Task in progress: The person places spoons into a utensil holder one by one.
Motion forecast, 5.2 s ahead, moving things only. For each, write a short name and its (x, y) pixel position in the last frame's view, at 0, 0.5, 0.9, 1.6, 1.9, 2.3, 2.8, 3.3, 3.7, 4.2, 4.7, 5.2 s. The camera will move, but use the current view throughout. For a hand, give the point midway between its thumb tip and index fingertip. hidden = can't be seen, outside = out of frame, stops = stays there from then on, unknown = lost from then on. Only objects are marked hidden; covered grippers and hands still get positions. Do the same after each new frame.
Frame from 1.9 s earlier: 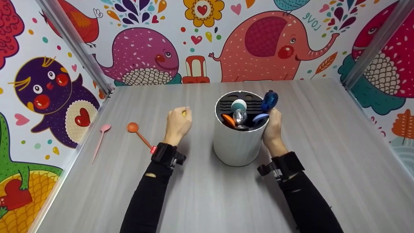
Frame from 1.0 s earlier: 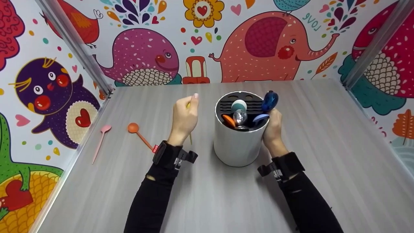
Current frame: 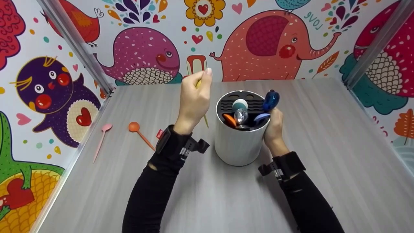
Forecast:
yellow plastic spoon: (204, 116) (212, 101) (217, 104) (222, 103) (225, 103) (227, 103) (228, 109) (228, 111) stops
left hand: (205, 84) (203, 71) (209, 75) (224, 91) (227, 96) (235, 102) (235, 109) (233, 111) (233, 112) (231, 112) (209, 106) (172, 90)

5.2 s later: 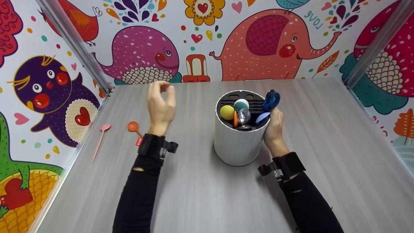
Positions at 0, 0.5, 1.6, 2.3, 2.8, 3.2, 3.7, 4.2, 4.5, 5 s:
dark orange plastic spoon: (139, 133) (139, 133) (139, 133) (139, 123) (151, 122) (164, 128) (180, 129) (190, 129) (191, 127) (198, 120)
left hand: (171, 89) (152, 96) (136, 122) (143, 130) (150, 129) (161, 134) (179, 134) (193, 133) (194, 128) (202, 122)

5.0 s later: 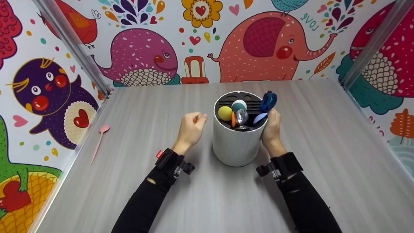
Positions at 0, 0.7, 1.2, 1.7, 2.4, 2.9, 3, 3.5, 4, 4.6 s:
dark orange plastic spoon: (195, 120) (193, 136) (200, 119) (198, 105) (213, 103) (219, 102) (220, 103) (217, 103) (215, 104) (223, 111)
left hand: (201, 123) (193, 107) (196, 94) (191, 84) (207, 84) (220, 93) (220, 95) (222, 99) (224, 102) (230, 110)

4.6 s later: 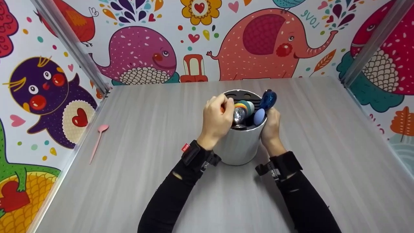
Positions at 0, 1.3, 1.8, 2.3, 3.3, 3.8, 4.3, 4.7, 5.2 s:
pink plastic spoon: (98, 141) (98, 141) (98, 141) (98, 141) (98, 141) (103, 131) (121, 126) (135, 127) (142, 128)
left hand: (229, 108) (212, 105) (189, 104) (154, 105) (109, 131) (114, 136) (129, 135) (143, 136) (150, 136)

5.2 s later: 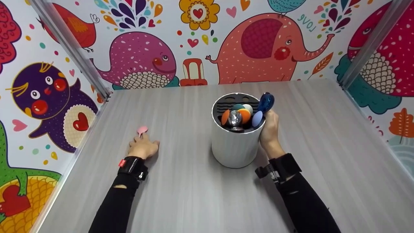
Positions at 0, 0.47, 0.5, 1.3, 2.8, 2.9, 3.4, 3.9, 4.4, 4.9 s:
pink plastic spoon: (142, 131) (146, 127) (147, 127) hidden hidden hidden hidden (193, 129) (199, 115) (204, 104)
left hand: (150, 139) (145, 127) (145, 126) (143, 131) (182, 130) (186, 129) (195, 119) (196, 105) (194, 91) (195, 81)

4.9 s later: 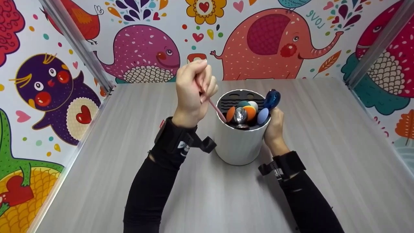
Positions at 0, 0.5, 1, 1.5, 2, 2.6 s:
pink plastic spoon: (210, 100) (218, 105) (225, 103) (234, 108) hidden hidden
left hand: (201, 76) (213, 81) (226, 96) (235, 104) (232, 109) (232, 113)

